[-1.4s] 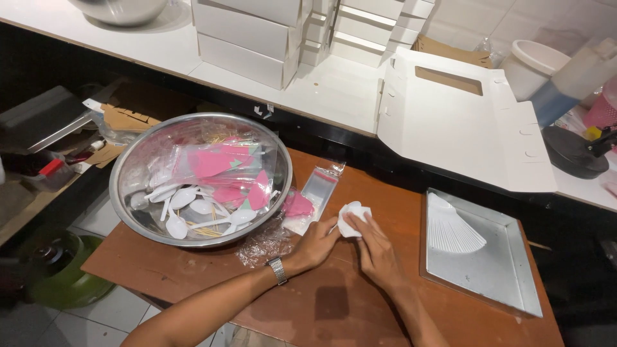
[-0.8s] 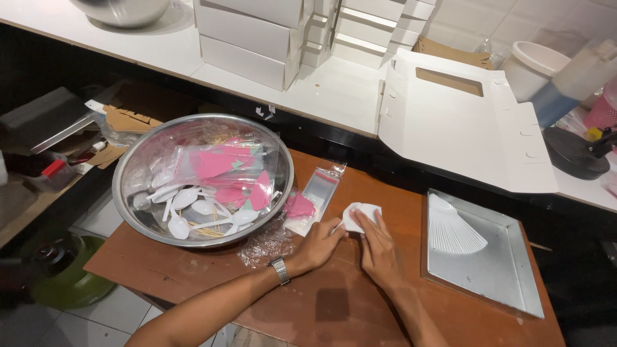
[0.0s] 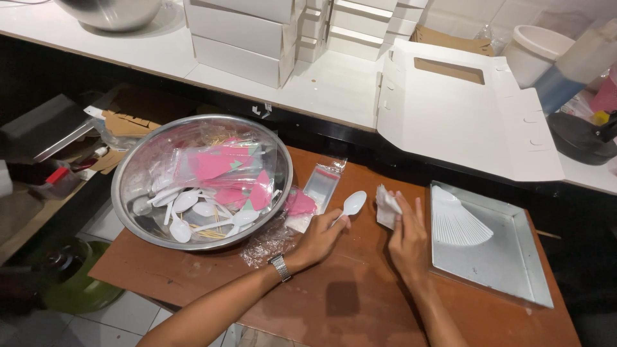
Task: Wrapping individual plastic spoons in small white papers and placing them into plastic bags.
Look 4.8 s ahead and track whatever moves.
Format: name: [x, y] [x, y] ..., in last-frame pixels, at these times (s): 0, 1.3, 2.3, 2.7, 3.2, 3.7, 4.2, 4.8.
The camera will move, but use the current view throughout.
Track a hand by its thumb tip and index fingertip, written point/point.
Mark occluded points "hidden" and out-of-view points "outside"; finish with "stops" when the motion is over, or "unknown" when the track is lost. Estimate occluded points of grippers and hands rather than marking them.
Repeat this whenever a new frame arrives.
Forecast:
white paper napkin: [387, 206] [358, 208] [357, 209] [398, 202] [356, 223] [375, 213] [356, 213] [358, 219]
left hand: [346, 217]/[348, 230] [351, 223]/[356, 232] [351, 222]/[356, 229] [338, 209]/[348, 213] [342, 203]/[342, 206] [348, 213]/[349, 209] stops
right hand: [400, 217]/[395, 197] [371, 222]/[355, 208] [373, 222]/[358, 206] [409, 218]/[401, 204] [363, 235]/[355, 215] [388, 222]/[386, 207] [359, 233]/[354, 217] [362, 229]/[355, 216]

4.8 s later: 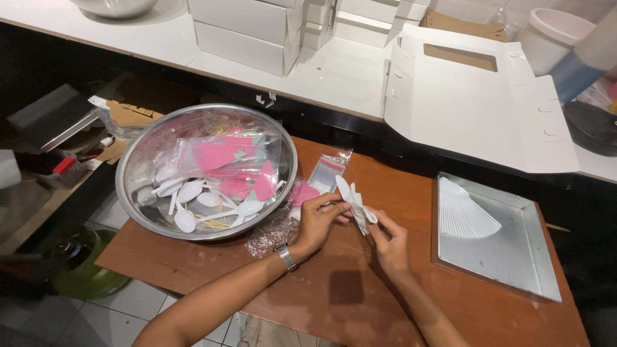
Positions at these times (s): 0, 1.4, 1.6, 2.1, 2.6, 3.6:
white plastic spoon: [351, 202] [345, 196] [353, 207] [364, 210] [333, 185] [358, 205]
white paper napkin: [362, 209] [399, 201] [418, 198] [368, 225] [361, 233] [368, 237]
left hand: [349, 203]/[350, 198] [349, 198]/[344, 194] [359, 210]/[354, 209] [363, 215]/[363, 213] [328, 180]/[331, 182] [358, 209]/[348, 179]
right hand: [365, 219]/[358, 206] [414, 202]/[411, 192] [430, 209]/[433, 200] [363, 218]/[367, 209] [362, 229]/[364, 227] [360, 219]/[360, 214]

